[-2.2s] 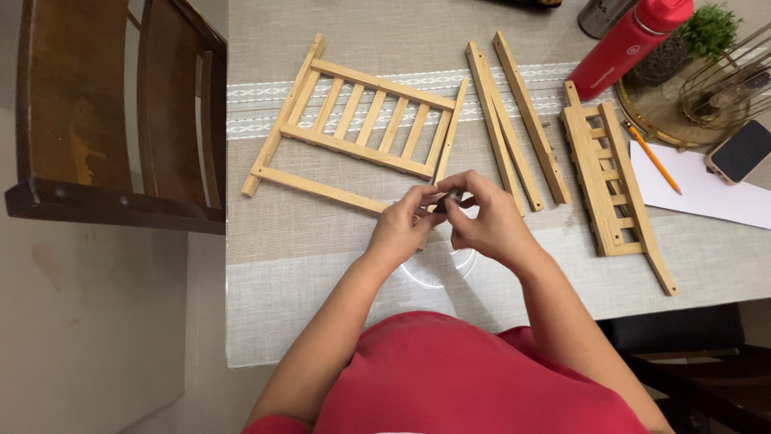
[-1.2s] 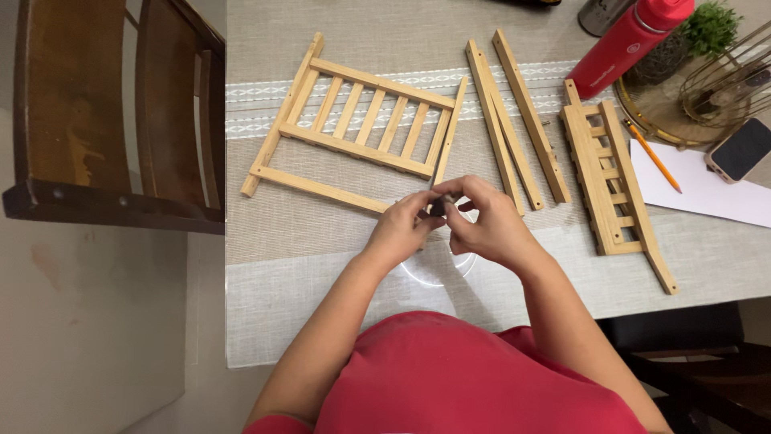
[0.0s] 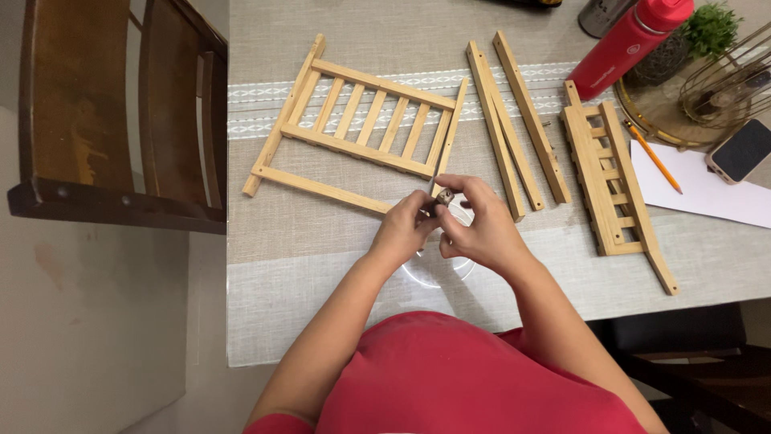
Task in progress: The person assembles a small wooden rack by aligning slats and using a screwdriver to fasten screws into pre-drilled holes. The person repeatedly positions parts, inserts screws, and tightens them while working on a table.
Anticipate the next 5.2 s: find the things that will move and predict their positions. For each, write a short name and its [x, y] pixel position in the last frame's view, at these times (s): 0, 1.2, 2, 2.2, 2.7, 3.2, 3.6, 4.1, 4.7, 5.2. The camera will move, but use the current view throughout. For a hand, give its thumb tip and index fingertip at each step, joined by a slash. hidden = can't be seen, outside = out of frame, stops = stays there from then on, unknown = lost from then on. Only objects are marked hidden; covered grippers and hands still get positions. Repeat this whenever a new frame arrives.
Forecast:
right hand: [441, 210]/[441, 183] [441, 207]/[441, 194] [439, 201]/[447, 191] [449, 213]/[445, 200] [441, 196]/[437, 178] [442, 204]/[446, 186] stops

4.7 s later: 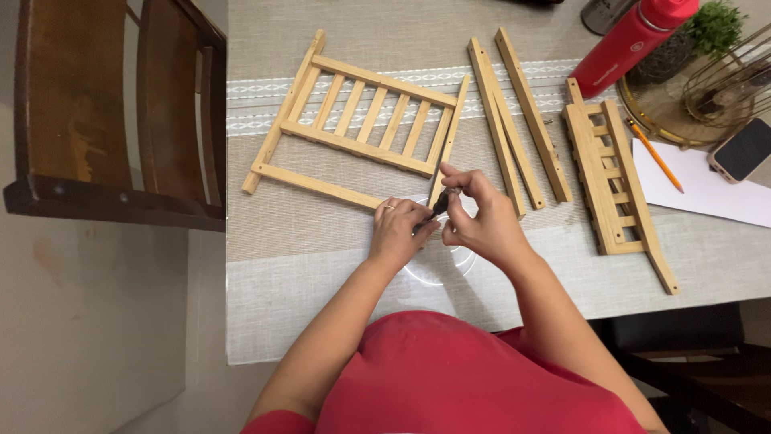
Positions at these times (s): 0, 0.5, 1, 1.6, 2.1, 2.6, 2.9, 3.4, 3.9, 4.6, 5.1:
black-handled screwdriver: [442, 204] [444, 203] [449, 206] [446, 202] [444, 204] [440, 208] [442, 204] [443, 202] [438, 204] [445, 202] [495, 181]
right hand: [448, 200]/[451, 182] [441, 206]/[446, 181] [450, 207]/[454, 191] [454, 198]/[448, 185] [450, 196]/[453, 181] [443, 198]/[448, 188] [450, 202]/[449, 186] [448, 203]/[455, 187] [444, 200]/[447, 184] [444, 206]/[442, 186] [509, 167]/[513, 172]

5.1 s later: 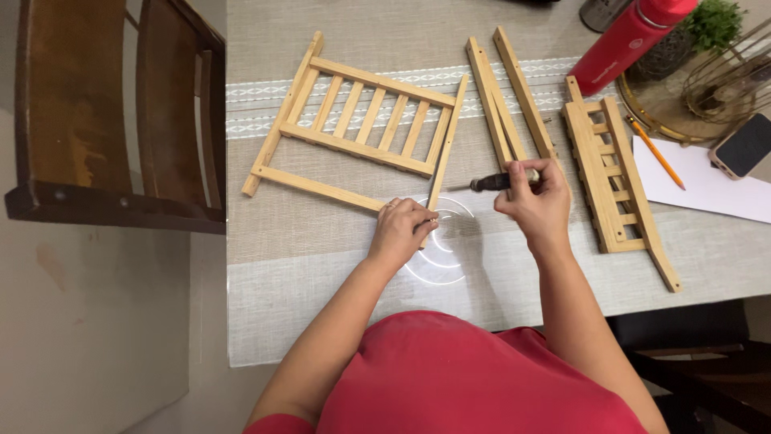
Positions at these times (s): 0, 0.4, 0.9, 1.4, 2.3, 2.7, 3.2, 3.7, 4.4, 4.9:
black-handled screwdriver: [495, 182] [483, 190] [476, 198] stops
left hand: [437, 225]/[435, 219] [436, 227]/[438, 217] [437, 225]/[436, 218] [428, 222]/[434, 210] [422, 222]/[433, 203] [419, 221]/[432, 198] stops
right hand: [509, 168]/[513, 173] [488, 204]/[498, 209] [479, 215]/[490, 218] [431, 227]/[438, 220] [426, 225]/[433, 219] [426, 226]/[432, 217] [425, 228]/[435, 218] [426, 229]/[427, 219] stops

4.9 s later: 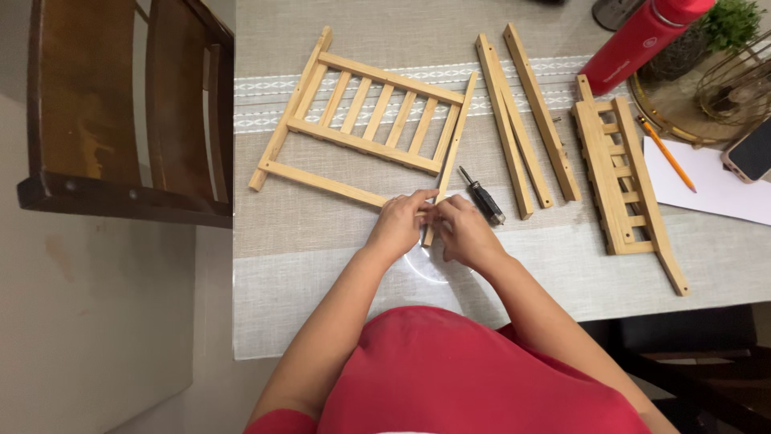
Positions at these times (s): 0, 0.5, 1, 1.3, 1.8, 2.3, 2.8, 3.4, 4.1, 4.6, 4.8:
wooden slat with end holes: [346, 192] [345, 193] [346, 193] [345, 193] [350, 191] [358, 190] [364, 192] stops
left hand: [423, 219]/[434, 193] [424, 218]/[435, 194] [424, 218]/[436, 195] [425, 219]/[436, 195] [429, 217]/[439, 193] [428, 217]/[440, 193] [432, 222]/[443, 197] [433, 222]/[444, 197] [433, 220]/[445, 214] [432, 216]/[441, 211] [429, 213]/[438, 208]
right hand: [434, 228]/[430, 219] [431, 226]/[432, 219] [432, 224]/[437, 217] [434, 225]/[436, 218] [438, 225]/[443, 219] [436, 222]/[442, 216] [443, 221]/[445, 213] [445, 220]/[448, 214] [497, 189]/[496, 181] [575, 164]/[573, 156] [579, 164]/[574, 156]

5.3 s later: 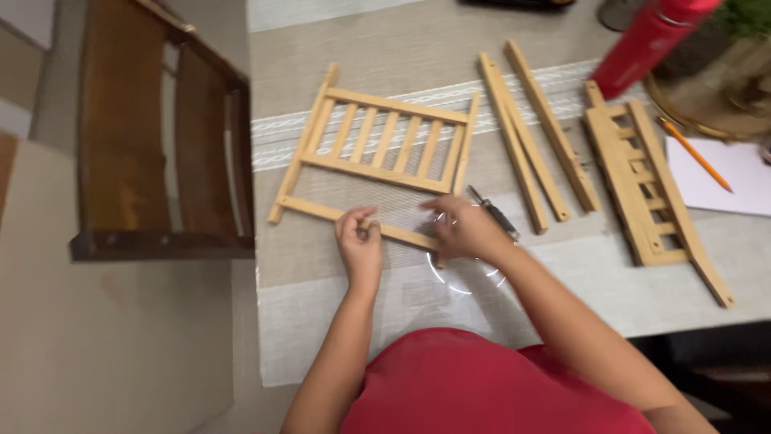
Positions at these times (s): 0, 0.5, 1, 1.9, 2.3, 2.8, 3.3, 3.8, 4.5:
black-handled screwdriver: [495, 215] [495, 215] [495, 215] [488, 209] [494, 222] [503, 226] [500, 229] [532, 204] [551, 203]
slatted wooden rack frame: [384, 140] [384, 140] [384, 140] [375, 138] [357, 161] [355, 162] [357, 159] [374, 149] [387, 178]
wooden slat with end holes: [359, 222] [374, 176] [557, 126] [538, 171] stops
left hand: [376, 225]/[373, 212] [369, 223]/[357, 212] [441, 250]/[437, 230] [421, 247]/[418, 227] [338, 284]/[352, 262] [400, 244]/[391, 224] [407, 233]/[395, 216] [412, 206]/[404, 170] [421, 242]/[424, 212]
right hand: [440, 223]/[426, 206] [430, 231]/[426, 189] [559, 191]/[584, 161] [490, 225]/[489, 195] [492, 238]/[493, 209] [496, 243]/[497, 217] [492, 247]/[492, 215] [535, 213]/[532, 197] [567, 227]/[570, 208]

